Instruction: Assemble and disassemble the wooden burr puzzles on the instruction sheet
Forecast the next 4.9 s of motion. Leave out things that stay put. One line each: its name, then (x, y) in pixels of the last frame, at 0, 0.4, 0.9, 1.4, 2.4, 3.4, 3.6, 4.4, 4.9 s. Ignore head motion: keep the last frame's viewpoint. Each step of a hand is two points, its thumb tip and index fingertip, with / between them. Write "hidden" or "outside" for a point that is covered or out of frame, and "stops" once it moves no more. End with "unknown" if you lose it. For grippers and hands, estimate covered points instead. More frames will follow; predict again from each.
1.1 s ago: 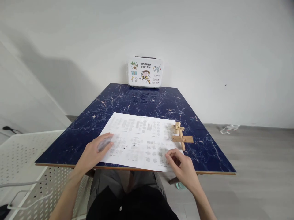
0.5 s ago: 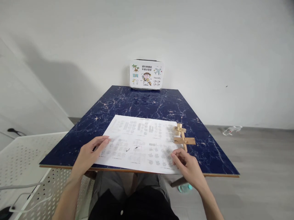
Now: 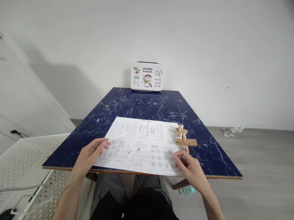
light wooden notched puzzle piece: (181, 131) (181, 131) (181, 131) (181, 131) (181, 131) (165, 131) (163, 132) (146, 155) (144, 156)
left hand: (107, 142)/(108, 141) (107, 142)/(108, 141) (107, 142)/(109, 141) (107, 142)/(109, 141) (107, 144)/(109, 143) (107, 144)/(109, 143) (107, 144)/(109, 142) (137, 164)/(134, 144) (147, 166)/(144, 148)
right hand: (174, 156)/(174, 161) (174, 156)/(174, 161) (173, 157)/(174, 161) (173, 157)/(174, 161) (191, 131)/(192, 134) (172, 127)/(174, 124) (164, 129)/(166, 129) (150, 154)/(150, 152) (149, 158)/(146, 154)

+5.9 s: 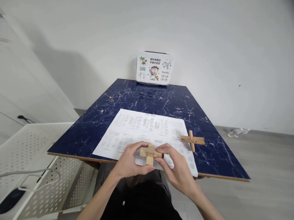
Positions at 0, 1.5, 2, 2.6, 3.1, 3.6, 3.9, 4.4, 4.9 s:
light wooden notched puzzle piece: (150, 155) (138, 135) (139, 135) (143, 138) (143, 136) (151, 137) (148, 138) (132, 133) (117, 129)
light wooden notched puzzle piece: (157, 154) (157, 145) (158, 138) (158, 138) (158, 138) (157, 139) (153, 138) (135, 133) (122, 128)
light wooden notched puzzle piece: hidden (144, 135) (146, 139) (151, 145) (166, 146) (161, 140) (158, 139) (142, 133) (127, 127)
left hand: (153, 167)/(153, 149) (138, 130)/(139, 141) (139, 133)/(143, 137) (141, 136)/(146, 141) (139, 134)/(141, 132) (149, 141)/(152, 134) (154, 148)/(152, 132) (144, 134)/(147, 129) (140, 141)/(144, 136)
right hand: (158, 158)/(156, 153) (161, 139)/(160, 139) (147, 145)/(145, 142) (152, 145)/(154, 152) (171, 137)/(172, 145) (162, 140)/(160, 136) (163, 143)/(158, 141) (163, 142)/(160, 142) (162, 143)/(159, 144)

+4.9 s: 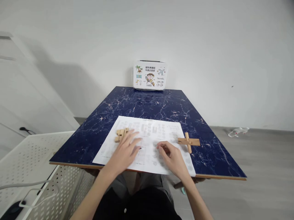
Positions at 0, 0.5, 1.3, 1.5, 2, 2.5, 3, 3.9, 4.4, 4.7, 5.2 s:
brown wooden slotted puzzle slat: (188, 142) (188, 142) (188, 142) (188, 142) (188, 139) (190, 141) (191, 138) (155, 149) (154, 149) (152, 145) (151, 148)
brown wooden notched slat with logo: (189, 142) (189, 142) (189, 142) (189, 142) (191, 141) (193, 141) (192, 142) (155, 147) (154, 149) (152, 147) (151, 150)
left hand: (139, 146)/(143, 141) (144, 151)/(145, 154) (144, 150)/(144, 154) (143, 150)/(144, 154) (144, 150)/(144, 154) (143, 150)/(144, 154) (143, 150)/(144, 154) (143, 151)/(144, 146) (150, 152)/(151, 139) (151, 155)/(150, 138) (155, 162)/(154, 140)
right hand: (160, 147)/(157, 148) (159, 147)/(156, 148) (162, 144)/(162, 141) (166, 143)/(168, 141) (169, 141)/(179, 139) (172, 141)/(181, 140) (175, 141)/(183, 137) (158, 155)/(168, 161) (157, 154)/(157, 150) (159, 149)/(156, 149) (158, 150)/(155, 150)

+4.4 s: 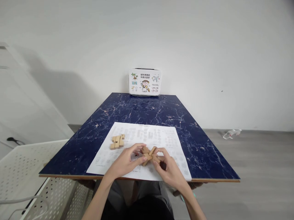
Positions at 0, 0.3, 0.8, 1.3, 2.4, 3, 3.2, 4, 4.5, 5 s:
brown wooden C-notched puzzle slat: hidden (149, 151) (148, 153) (149, 153) (152, 151) (148, 158) (148, 158) (145, 157) (146, 158) (147, 152)
brown wooden slotted puzzle slat: (150, 155) (148, 152) (147, 154) (147, 155) (147, 153) (153, 156) (153, 157) (153, 158) (154, 157) (153, 144)
brown wooden notched slat with logo: (150, 155) (149, 153) (148, 157) (149, 157) (150, 157) (153, 153) (154, 154) (151, 153) (152, 153) (149, 146)
left hand: (147, 158)/(147, 146) (147, 162)/(146, 144) (152, 169)/(150, 146) (153, 169)/(151, 146) (155, 167)/(150, 144) (159, 170)/(155, 138) (159, 169)/(155, 143) (158, 173)/(155, 143) (159, 172)/(160, 154) (156, 158)/(157, 155)
right hand: (154, 161)/(154, 157) (155, 155)/(152, 156) (154, 156)/(152, 157) (155, 155)/(152, 156) (155, 155)/(153, 156) (158, 151)/(157, 153) (158, 152)/(158, 154) (157, 153)/(158, 157) (158, 151)/(157, 156) (158, 144)/(158, 149)

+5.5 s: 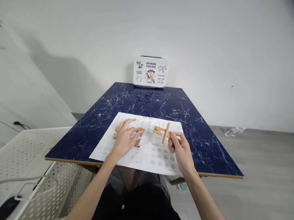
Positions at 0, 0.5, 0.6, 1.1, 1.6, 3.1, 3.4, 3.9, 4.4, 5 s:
brown wooden C-notched puzzle slat: (138, 137) hidden hidden hidden hidden (131, 132) stops
brown wooden slotted puzzle slat: (166, 133) (157, 142) (156, 142) (142, 140) (140, 135) (137, 133) stops
brown wooden notched slat with logo: (162, 132) (153, 141) (152, 142) (162, 137) (149, 140) (143, 135) stops
left hand: (141, 131)/(140, 136) (147, 134)/(148, 123) (157, 159)/(154, 125) (147, 151)/(147, 127) (139, 145)/(147, 128) (113, 136)/(111, 138) (113, 136)/(112, 138) (114, 135)/(112, 137) (116, 133)/(113, 134) (117, 130)/(114, 132)
right hand: (171, 132)/(172, 138) (163, 139)/(163, 144) (162, 139)/(162, 144) (172, 134)/(173, 141) (151, 131)/(154, 135) (172, 147)/(171, 150) (170, 146)/(169, 149) (171, 144)/(168, 148) (172, 143)/(169, 147) (173, 142)/(170, 146)

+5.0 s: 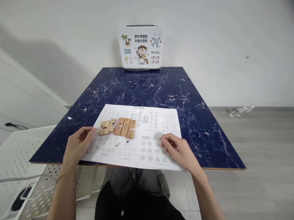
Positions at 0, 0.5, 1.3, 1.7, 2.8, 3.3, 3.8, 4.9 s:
light wooden notched puzzle piece: (102, 128) (102, 128) (102, 128) (102, 128) hidden hidden hidden (124, 141)
light wooden notched puzzle piece: (107, 127) (107, 127) (107, 127) (107, 127) (95, 142) (131, 136) (118, 138) (128, 142)
light wooden notched puzzle piece: (112, 125) (112, 125) (112, 125) (112, 125) (102, 139) (136, 134) (124, 136) (140, 144)
brown wooden C-notched puzzle slat: (119, 126) (119, 126) (119, 126) (119, 126) (96, 126) (96, 131) (84, 134) (87, 134)
brown wooden slotted puzzle slat: (125, 128) (125, 128) (125, 128) (125, 128) (104, 128) (104, 130) (92, 133) (95, 133)
brown wooden notched slat with logo: (131, 129) (131, 129) (131, 129) (131, 129) (111, 127) (110, 125) (103, 127) (105, 129)
left hand: (97, 129)/(96, 131) (96, 132)/(96, 132) (95, 134)/(96, 135) (99, 134)/(99, 129) (105, 147)/(103, 129) (141, 142)/(138, 129) (128, 146)/(126, 127) (121, 151)/(122, 145)
right hand: (162, 140)/(160, 143) (161, 140)/(160, 144) (159, 142)/(159, 144) (159, 143)/(158, 145) (110, 143)/(110, 124) (140, 154)/(136, 137) (145, 155)/(140, 138) (136, 151)/(138, 137)

